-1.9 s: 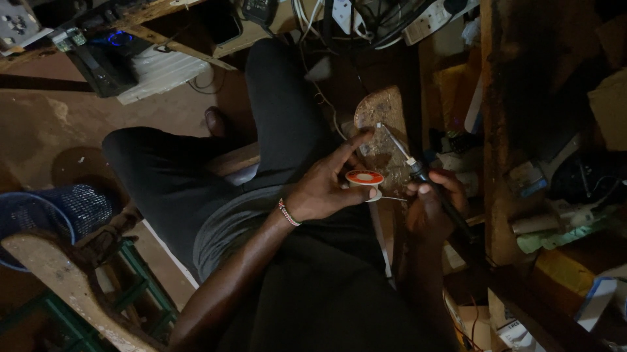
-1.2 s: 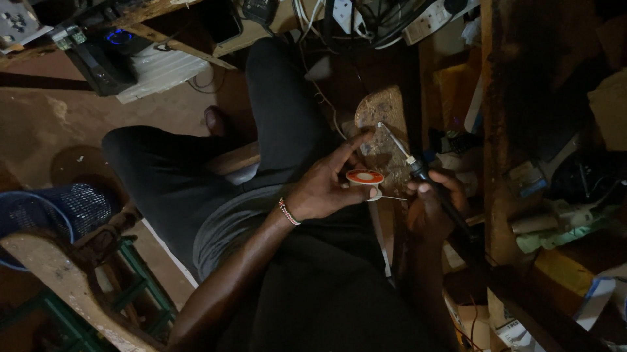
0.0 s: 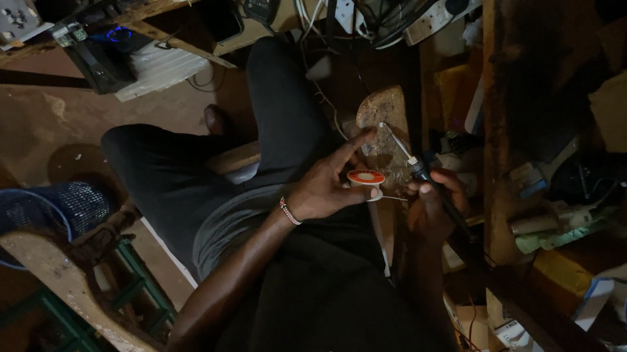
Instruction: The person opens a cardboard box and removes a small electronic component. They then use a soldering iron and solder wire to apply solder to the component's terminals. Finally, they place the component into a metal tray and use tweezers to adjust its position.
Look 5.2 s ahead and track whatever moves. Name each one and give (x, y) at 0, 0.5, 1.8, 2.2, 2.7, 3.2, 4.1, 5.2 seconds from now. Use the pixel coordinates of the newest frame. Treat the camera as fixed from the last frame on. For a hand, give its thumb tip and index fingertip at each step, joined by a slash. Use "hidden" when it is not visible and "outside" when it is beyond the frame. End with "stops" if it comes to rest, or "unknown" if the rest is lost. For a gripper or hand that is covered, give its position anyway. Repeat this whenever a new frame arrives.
orange and white solder wire spool: (366, 181) (367, 181) outside outside outside hidden hidden hidden
left hand: (377, 193)/(374, 131) (375, 194)/(372, 133) outside outside (145, 109)/(100, 117) (372, 133)/(384, 114) (376, 131)/(383, 118) (379, 134)/(378, 114)
right hand: (426, 185)/(436, 176) (426, 186)/(436, 177) (426, 213)/(446, 197) (434, 187)/(442, 177) (442, 195)/(454, 184) (422, 197)/(432, 185) (420, 192)/(430, 182) (431, 192)/(439, 181)

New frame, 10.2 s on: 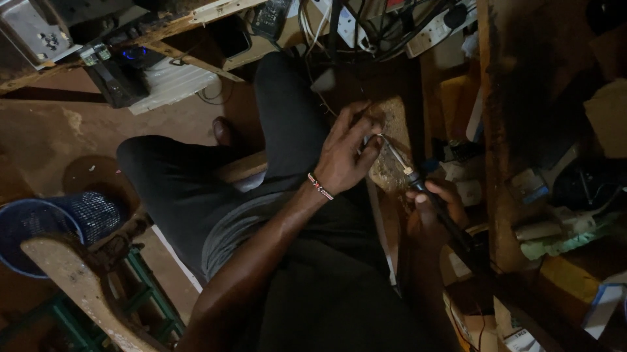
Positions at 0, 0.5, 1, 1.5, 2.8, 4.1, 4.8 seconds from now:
black-handled soldering iron: (422, 189) (429, 187) (435, 187) (427, 192) (418, 190) (420, 190) (441, 176)
right hand: (423, 195)/(430, 186) (433, 195)/(440, 184) (444, 195)/(449, 184) (430, 200)/(438, 191) (413, 197)/(422, 186) (419, 196)/(424, 187) (461, 185)/(461, 169)

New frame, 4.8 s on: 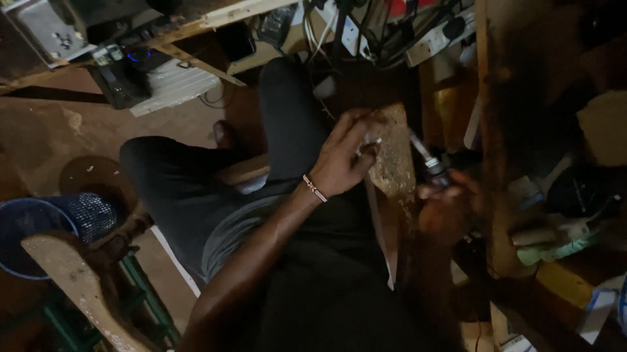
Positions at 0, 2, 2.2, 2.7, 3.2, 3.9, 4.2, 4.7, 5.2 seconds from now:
tiny silver electronic component: (378, 141) hidden hidden (375, 147) hidden hidden hidden (133, 69) (148, 69)
left hand: (374, 144)/(380, 122) (380, 157)/(380, 124) (378, 161)/(373, 124) (350, 161)/(348, 131) (320, 153)/(324, 148) (149, 101)/(157, 109) (108, 70)/(118, 77) (127, 81)/(137, 85) (134, 76)/(139, 74)
right hand: (462, 188)/(461, 173) outside (413, 122)/(413, 126) (377, 145)/(378, 136) (324, 158)/(323, 151) (169, 110)/(172, 100) (139, 82)/(142, 74) (136, 70)/(137, 61) (154, 80)/(153, 58)

